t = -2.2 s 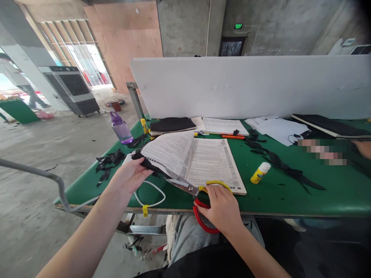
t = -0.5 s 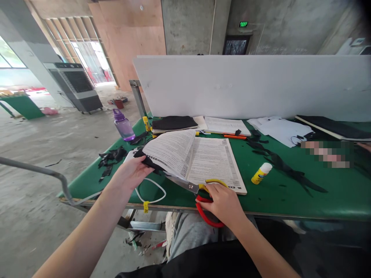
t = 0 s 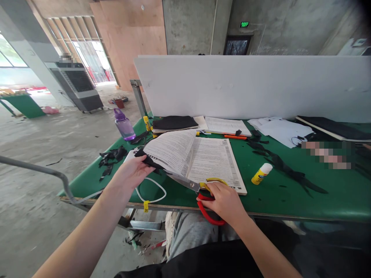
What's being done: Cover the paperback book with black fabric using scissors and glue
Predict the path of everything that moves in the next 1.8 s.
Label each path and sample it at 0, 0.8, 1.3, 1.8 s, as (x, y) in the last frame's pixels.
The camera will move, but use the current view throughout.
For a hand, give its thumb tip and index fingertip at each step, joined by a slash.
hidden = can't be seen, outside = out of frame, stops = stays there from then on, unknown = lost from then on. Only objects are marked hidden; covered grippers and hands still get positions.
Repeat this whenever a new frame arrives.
right hand: (201, 197)/(206, 189) (204, 200)/(212, 182) (207, 195)/(210, 183) (200, 192)/(203, 179)

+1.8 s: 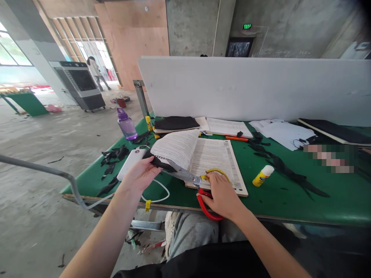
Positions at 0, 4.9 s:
right hand: (201, 193)/(205, 179) (209, 191)/(209, 177)

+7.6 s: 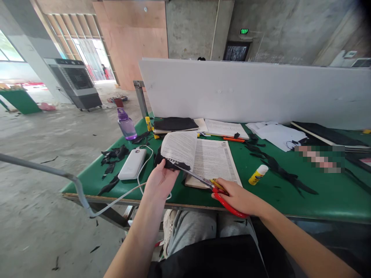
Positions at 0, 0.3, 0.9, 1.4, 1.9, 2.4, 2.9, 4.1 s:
paperback book with black fabric cover: (197, 159) (197, 159) (197, 159) (198, 160) (200, 160) (202, 159) (202, 160) (210, 160)
scissors with red and yellow handles: (213, 188) (215, 188) (217, 188) (217, 186) (217, 187) (218, 187) (219, 187) (246, 175)
left hand: (165, 159)/(169, 150) (166, 160)/(171, 151) (169, 163)/(175, 154) (172, 163)/(178, 154) (176, 165)/(179, 157) (178, 166)/(181, 157) (179, 166)/(181, 157) (189, 158)/(188, 150)
right hand: (214, 194)/(217, 194) (215, 200)/(219, 189) (216, 199)/(220, 186) (215, 196)/(222, 181) (216, 196)/(222, 181) (217, 197)/(223, 185) (220, 196)/(225, 188) (241, 184)/(251, 178)

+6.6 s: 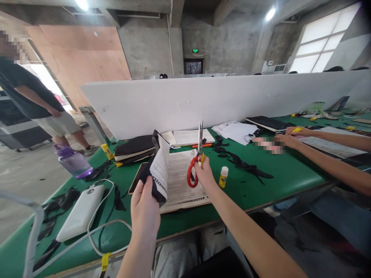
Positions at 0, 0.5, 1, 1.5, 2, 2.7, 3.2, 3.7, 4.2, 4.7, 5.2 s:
paperback book with black fabric cover: (174, 176) (173, 177) (182, 177) (184, 178) (186, 178) (186, 178) (186, 178) (186, 178) (186, 180) (185, 179) (190, 185)
scissors with red and yellow handles: (199, 155) (199, 153) (220, 154) (250, 164) (238, 169) (236, 169) (239, 169) stops
yellow glue stick with white cap: (223, 177) (223, 177) (223, 177) (223, 177) (223, 177) (223, 177) (219, 168) (209, 151) stops
left hand: (150, 177)/(148, 172) (148, 177)/(146, 171) (165, 175)/(166, 166) (202, 205)/(206, 187) (188, 212)/(190, 197) (197, 208)/(202, 197) (201, 211)/(204, 199) (189, 213)/(191, 199) (167, 206)/(163, 191) (172, 199)/(165, 189) (185, 216)/(178, 198)
right hand: (193, 159)/(197, 160) (194, 158)/(199, 160) (211, 155)/(210, 157) (247, 169)/(257, 170) (235, 172)/(244, 170) (238, 170)/(245, 163) (216, 174)/(219, 174) (207, 156)/(210, 155) (217, 162)/(215, 166) (209, 186)/(212, 193) (222, 187)/(221, 190)

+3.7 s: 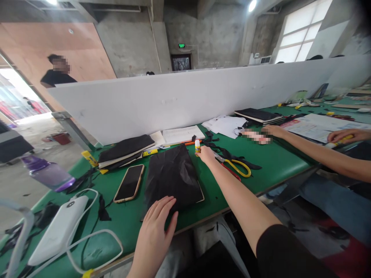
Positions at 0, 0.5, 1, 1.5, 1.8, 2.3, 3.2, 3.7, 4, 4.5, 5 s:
paperback book with black fabric cover: (172, 179) (172, 180) (172, 180) (176, 185) (175, 185) (174, 184) (174, 184) (175, 185) (175, 184) (176, 184) (175, 186)
left hand: (175, 215)/(177, 200) (152, 211)/(147, 196) (157, 203)/(151, 192) (171, 219)/(163, 201) (200, 216)/(200, 197) (196, 205)/(201, 200) (195, 207)/(200, 201) (193, 205)/(198, 198) (195, 205)/(200, 197) (197, 207)/(201, 202) (206, 203)/(209, 200)
right hand: (196, 153)/(199, 152) (204, 158)/(203, 163) (196, 184)/(200, 190) (209, 184)/(209, 187) (213, 182)/(210, 182) (215, 179)/(213, 178) (187, 160)/(198, 163) (189, 162)/(198, 166) (190, 163)/(197, 165) (190, 159)/(191, 161) (190, 157)/(190, 160)

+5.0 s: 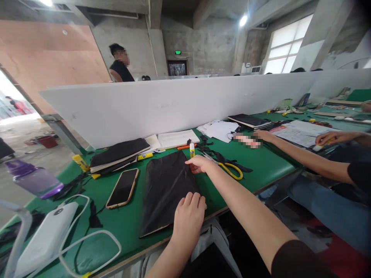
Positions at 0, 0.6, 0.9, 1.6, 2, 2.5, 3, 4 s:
left hand: (200, 205)/(203, 202) (200, 210)/(204, 207) (202, 207)/(206, 205) (199, 207)/(205, 207) (199, 209)/(206, 204) (203, 214)/(209, 203) (168, 225)/(161, 205) (184, 212)/(184, 205)
right hand: (185, 161)/(185, 163) (186, 169)/(192, 171) (189, 177)/(193, 175) (192, 179)/(194, 177) (193, 178)/(188, 172) (193, 177)/(187, 173) (208, 204)/(209, 192) (198, 198)/(195, 202)

